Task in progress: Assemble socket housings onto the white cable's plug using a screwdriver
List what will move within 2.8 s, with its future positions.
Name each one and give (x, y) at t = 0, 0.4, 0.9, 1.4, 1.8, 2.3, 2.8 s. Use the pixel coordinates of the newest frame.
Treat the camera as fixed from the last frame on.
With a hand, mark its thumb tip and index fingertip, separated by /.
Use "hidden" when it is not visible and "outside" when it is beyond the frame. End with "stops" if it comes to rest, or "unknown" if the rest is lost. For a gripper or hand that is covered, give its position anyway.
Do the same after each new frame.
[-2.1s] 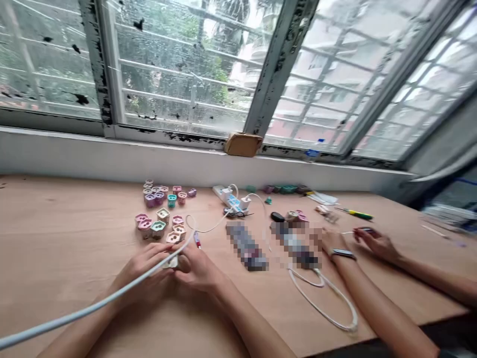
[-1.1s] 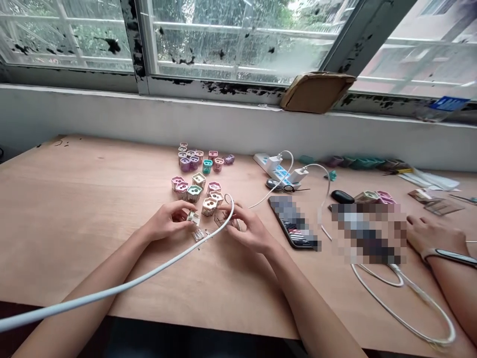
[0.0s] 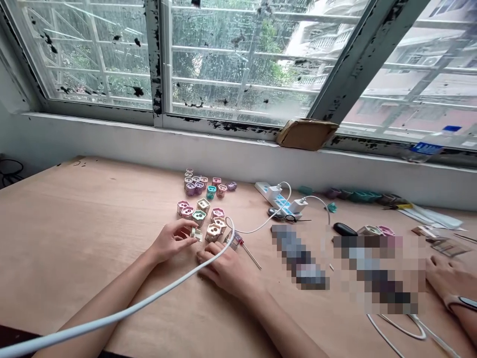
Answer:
small white socket module: (197, 235) (195, 231) (208, 242) (209, 245) (210, 244) (213, 242) (210, 244)
left hand: (197, 238)/(198, 228) (196, 237)/(195, 225) (205, 249)/(213, 235) (208, 252)/(212, 236) (209, 250)/(213, 236) (211, 250)/(213, 238) (209, 251)/(213, 245)
right hand: (201, 264)/(199, 261) (204, 255)/(198, 250) (213, 249)/(209, 235) (218, 250)/(206, 231) (219, 249)/(210, 234) (217, 248)/(213, 234) (215, 251)/(210, 237)

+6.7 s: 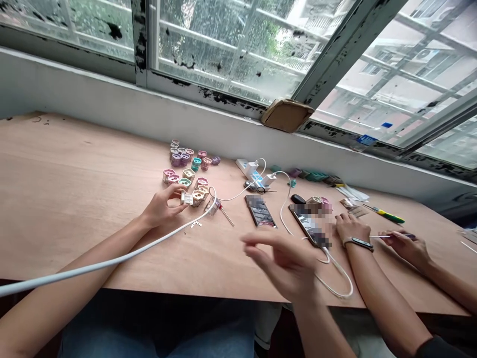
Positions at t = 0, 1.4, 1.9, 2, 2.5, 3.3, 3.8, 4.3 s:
purple-handled screwdriver: (221, 209) (221, 209) (221, 209) (221, 209) (222, 205) (231, 199) (231, 202) (222, 211)

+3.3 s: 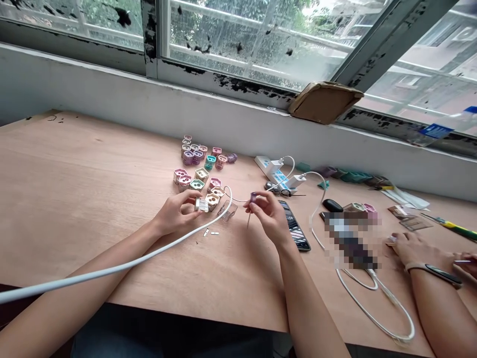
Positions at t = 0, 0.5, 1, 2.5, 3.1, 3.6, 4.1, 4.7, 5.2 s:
small white socket module: (202, 206) (201, 205) (202, 207) (207, 215) (210, 220) (211, 218) (208, 220) stops
purple-handled screwdriver: (250, 206) (252, 210) (240, 220) (248, 211) (250, 212) (251, 212) (250, 214) stops
left hand: (202, 211)/(203, 198) (202, 213)/(203, 199) (202, 213)/(204, 199) (207, 220)/(210, 206) (209, 226)/(210, 213) (210, 226)/(216, 216) (207, 224)/(216, 221) stops
right hand: (247, 203)/(249, 197) (249, 208)/(252, 208) (238, 216)/(239, 217) (248, 204)/(252, 209) (251, 201)/(252, 210) (254, 201)/(254, 210) (254, 202)/(255, 211) (248, 204)/(251, 215) (248, 204)/(250, 215)

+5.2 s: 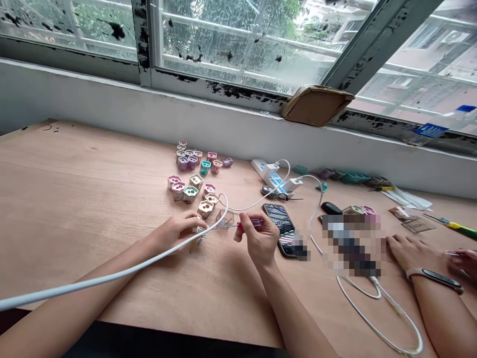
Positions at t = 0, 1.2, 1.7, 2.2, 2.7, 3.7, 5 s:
small white socket module: (200, 230) (201, 231) (205, 226) (203, 226) (203, 227) (193, 216) (202, 231)
purple-handled screwdriver: (241, 225) (238, 227) (241, 226) (241, 226) (237, 225) (218, 236) (236, 220)
left hand: (200, 234)/(208, 232) (200, 234)/(205, 231) (201, 232)/(205, 229) (201, 230)/(207, 228) (201, 233)/(204, 234) (191, 221)/(195, 221) (203, 238)/(202, 238)
right hand: (240, 212)/(243, 223) (236, 217)/(239, 227) (235, 217)/(241, 228) (241, 215)/(239, 226) (234, 218)/(236, 223) (212, 234)/(215, 239) (237, 213)/(236, 216)

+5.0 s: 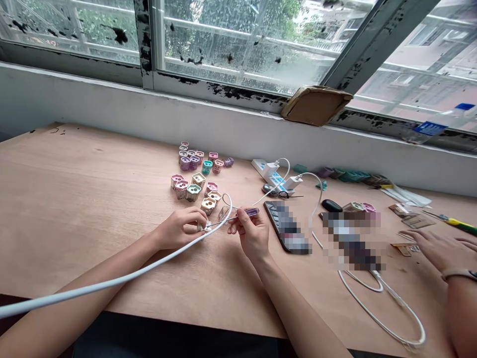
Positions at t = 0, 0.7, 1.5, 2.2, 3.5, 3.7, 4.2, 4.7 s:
left hand: (206, 233)/(206, 234) (208, 234)/(206, 234) (208, 234)/(206, 233) (203, 229)/(205, 228) (202, 225)/(203, 225) stops

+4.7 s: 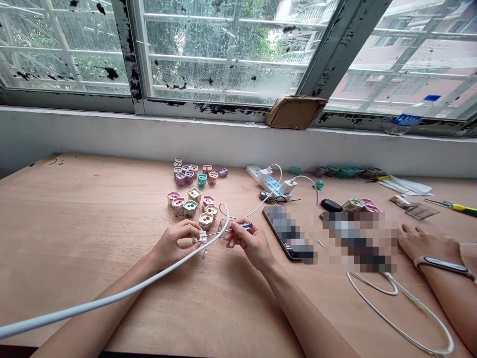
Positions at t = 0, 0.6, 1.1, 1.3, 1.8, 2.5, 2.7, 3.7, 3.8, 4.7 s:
purple-handled screwdriver: (233, 229) (234, 229) (235, 231) (234, 232) (232, 234) stops
right hand: (233, 222)/(231, 228) (232, 223)/(230, 229) (230, 226)/(231, 232) (230, 228)/(231, 234) (226, 230)/(229, 236) (225, 232)/(228, 237) (225, 233)/(227, 238) (224, 238)/(225, 241) (225, 236)/(228, 241) (226, 241)/(232, 244)

